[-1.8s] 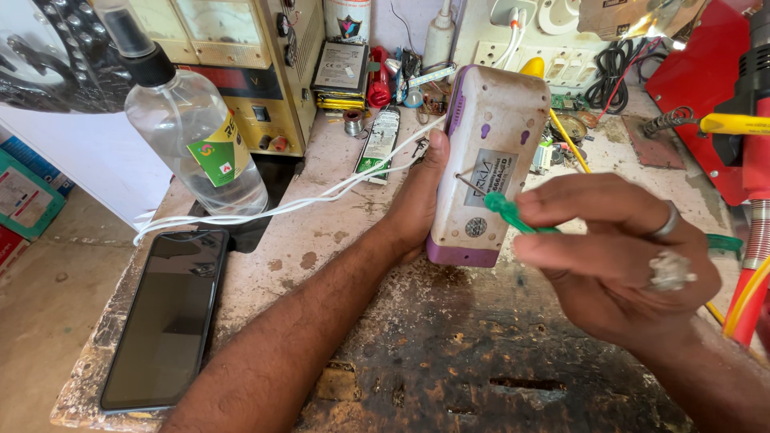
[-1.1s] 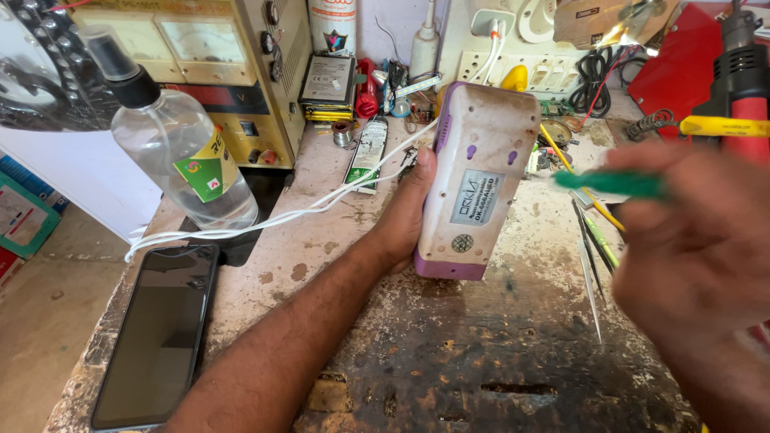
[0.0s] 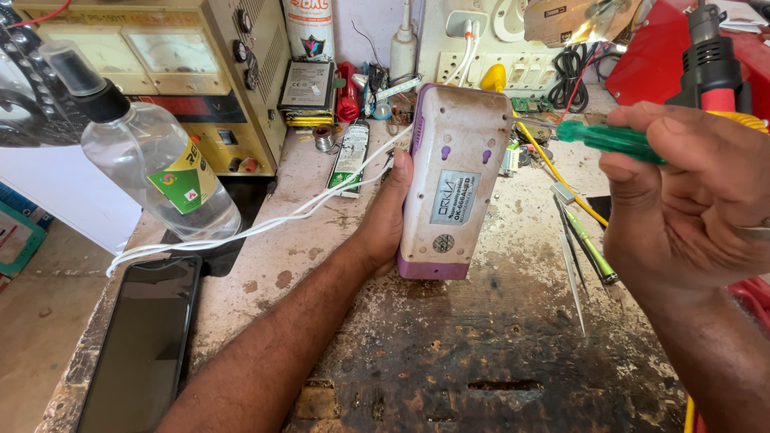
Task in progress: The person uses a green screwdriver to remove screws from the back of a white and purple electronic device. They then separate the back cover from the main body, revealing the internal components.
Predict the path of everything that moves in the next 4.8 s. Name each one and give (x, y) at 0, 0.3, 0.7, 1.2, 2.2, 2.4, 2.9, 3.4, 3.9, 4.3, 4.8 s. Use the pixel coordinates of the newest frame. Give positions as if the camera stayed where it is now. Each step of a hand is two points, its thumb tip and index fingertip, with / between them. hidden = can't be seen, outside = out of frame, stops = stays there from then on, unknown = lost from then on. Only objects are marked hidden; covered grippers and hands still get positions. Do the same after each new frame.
white and purple folding LED lamp: (454, 183) (452, 178) (448, 173) (446, 175) (444, 175) (439, 172) (426, 173) (479, 237) (479, 214) (466, 216) (418, 146)
green-handled screwdriver: (590, 135) (562, 126) (561, 94) (551, 103) (571, 97) (591, 97) (588, 106) (617, 94) (622, 106) (640, 135) (531, 235)
left hand: (397, 153)/(452, 158) (395, 149)/(449, 153) (395, 142)/(455, 148) (394, 140)/(453, 149) (395, 138)/(454, 154) (409, 145)/(442, 161) (411, 143)/(425, 172) (492, 292)/(454, 196) (486, 271)/(444, 175) (475, 267)/(436, 183) (429, 157)/(399, 128)
right hand: (612, 163)/(672, 142) (578, 159)/(604, 126) (587, 104)/(601, 62) (568, 123)/(590, 91) (598, 107)/(624, 77) (627, 95)/(653, 68) (627, 90)/(626, 82) (665, 78)/(666, 78) (685, 90)/(672, 91) (672, 84)/(653, 102) (513, 272)/(515, 260)

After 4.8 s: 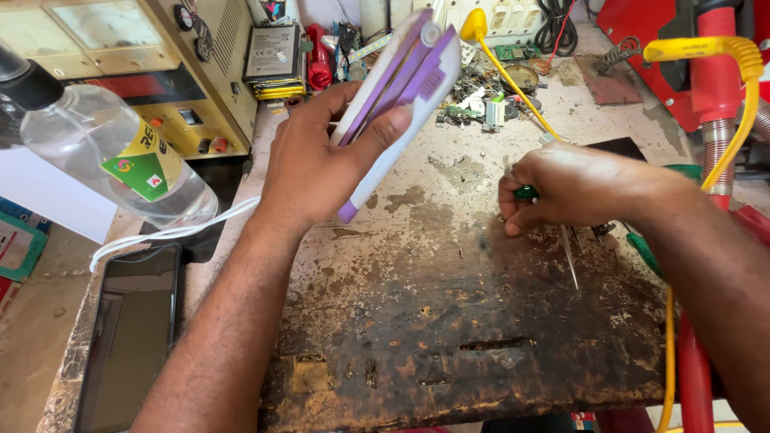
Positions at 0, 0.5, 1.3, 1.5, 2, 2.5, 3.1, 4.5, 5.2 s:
white and purple folding LED lamp: (397, 108) (398, 97) (469, 216) (471, 215) (410, 127) (412, 131) (411, 137) stops
green-handled screwdriver: (525, 192) (478, 222) (572, 90) (574, 88) (503, 166) (518, 151) (554, 113) (478, 164) (502, 140)
left hand: (407, 118)/(376, 91) (403, 108)/(385, 96) (475, 254)/(454, 164) (470, 272)/(446, 177) (409, 173)/(373, 92) (352, 109)/(401, 107) (353, 114)/(422, 114) stops
right hand: (508, 232)/(511, 219) (463, 266)/(451, 246) (536, 86)/(535, 80) (529, 79)/(532, 75) (471, 200)/(468, 173) (464, 156)/(460, 145) (570, 126)/(594, 74) (506, 197)/(485, 187) (502, 145)/(497, 124)

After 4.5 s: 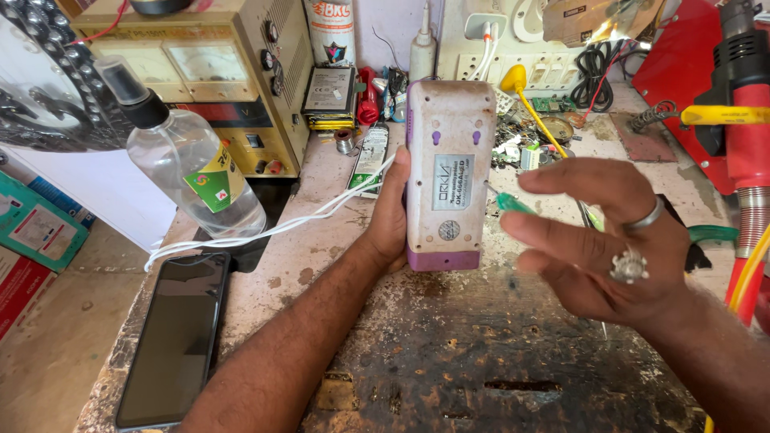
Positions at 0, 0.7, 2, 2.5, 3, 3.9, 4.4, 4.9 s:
white and purple folding LED lamp: (449, 176) (448, 175) (433, 163) (440, 162) (503, 207) (481, 165) (480, 168) (492, 179)
green-handled screwdriver: (513, 206) (539, 186) (477, 275) (578, 147) (663, 90) (610, 143) (611, 166) (613, 200)
left hand: (399, 149)/(453, 152) (398, 148)/(459, 153) (380, 142)/(436, 143) (395, 140)/(439, 143) (509, 268)/(475, 169) (482, 195)/(450, 126) (489, 183)/(455, 161) (506, 202)/(469, 154)
right hand: (537, 240)/(519, 228) (538, 191)/(535, 171) (490, 255)/(467, 246) (554, 178)/(540, 165) (638, 96)/(639, 89) (591, 168)/(619, 109) (535, 173)/(551, 123) (505, 220)/(490, 176)

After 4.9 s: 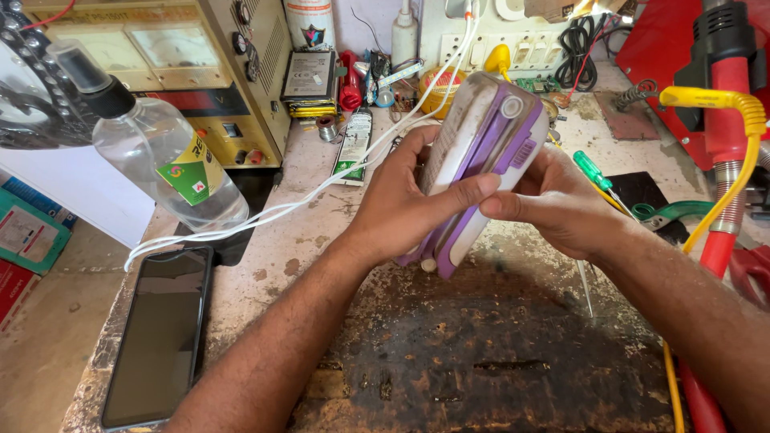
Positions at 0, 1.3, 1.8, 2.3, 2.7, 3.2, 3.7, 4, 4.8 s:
white and purple folding LED lamp: (478, 162) (467, 166) (488, 169) (482, 197) (466, 198) (470, 181) (497, 157) (499, 155) (483, 156)
left hand: (491, 184)/(455, 138) (472, 179)/(430, 128) (513, 240)/(480, 107) (479, 205)/(463, 160) (415, 155)/(387, 125) (368, 95)/(328, 75) (468, 170)/(430, 112) (470, 178)/(431, 108) (424, 140)/(426, 137)
right hand: (492, 203)/(477, 160) (484, 237)/(466, 169) (507, 255)/(501, 117) (528, 227)/(506, 122) (568, 171)/(528, 106) (499, 223)/(482, 154) (526, 201)/(514, 115) (533, 212)/(493, 154) (557, 136)/(565, 81)

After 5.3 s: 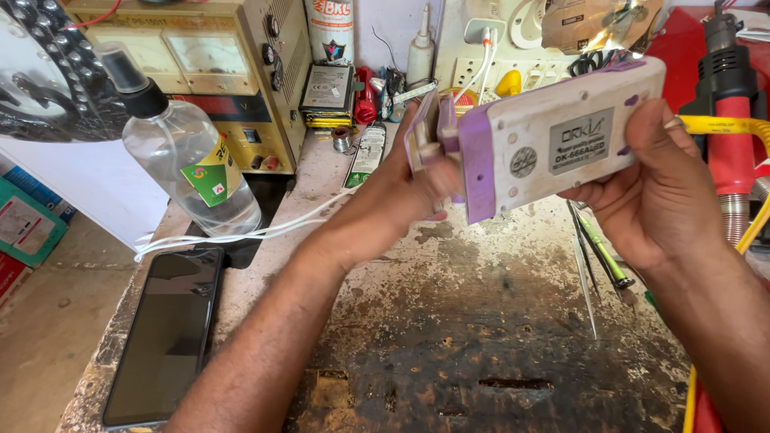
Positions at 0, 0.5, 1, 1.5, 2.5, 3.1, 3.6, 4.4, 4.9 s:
white and purple folding LED lamp: (535, 142) (522, 154) (494, 183) (475, 218) (487, 241) (488, 239) (489, 235) (476, 228) (475, 235)
left hand: (431, 170)/(428, 98) (470, 205)/(464, 141) (425, 150)/(469, 163) (474, 173)/(455, 110) (505, 192)/(499, 127) (508, 204)/(499, 132) (498, 226)/(497, 134) (446, 266)/(449, 178) (443, 277)/(439, 193)
right hand: (653, 104)/(606, 106) (622, 122)/(594, 129) (523, 220)/(520, 127) (490, 258)/(487, 194) (489, 236)/(484, 187) (493, 243)/(494, 179) (495, 259)/(492, 183) (471, 275)/(471, 193) (464, 289)/(468, 193)

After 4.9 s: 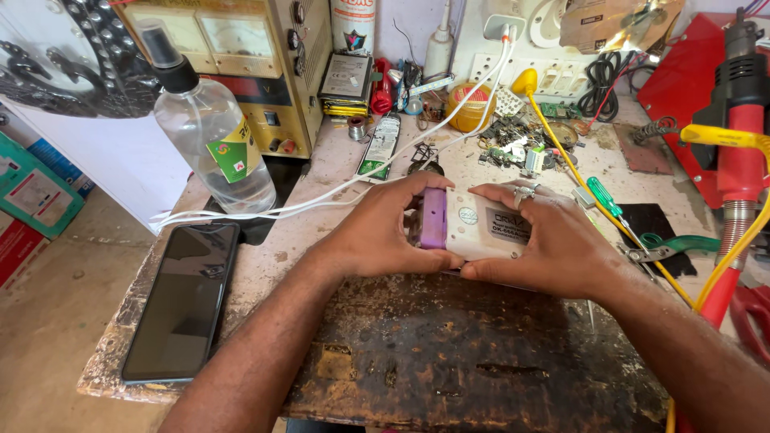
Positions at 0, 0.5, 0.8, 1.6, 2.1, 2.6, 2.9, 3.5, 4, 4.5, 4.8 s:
white and purple folding LED lamp: (481, 229) (472, 245) (469, 249) (470, 247) (483, 245) (475, 243) (472, 242) (462, 243) (459, 241) (461, 243) (468, 242)
left hand: (447, 267)/(448, 185) (413, 275)/(428, 202) (428, 285)/(442, 202) (437, 288)/(444, 194) (497, 309)/(484, 192) (494, 298)/(479, 210) (489, 293)/(470, 211) (454, 294)/(448, 211) (457, 287)/(450, 209) stops
right hand: (466, 280)/(476, 188) (537, 313)/(527, 216) (521, 309)/(516, 213) (528, 308)/(515, 209) (527, 297)/(531, 186) (515, 299)/(520, 189) (507, 293)/(519, 185) (506, 293)/(506, 192) (504, 292)/(503, 193) (502, 292)/(495, 211) (502, 290)/(505, 208)

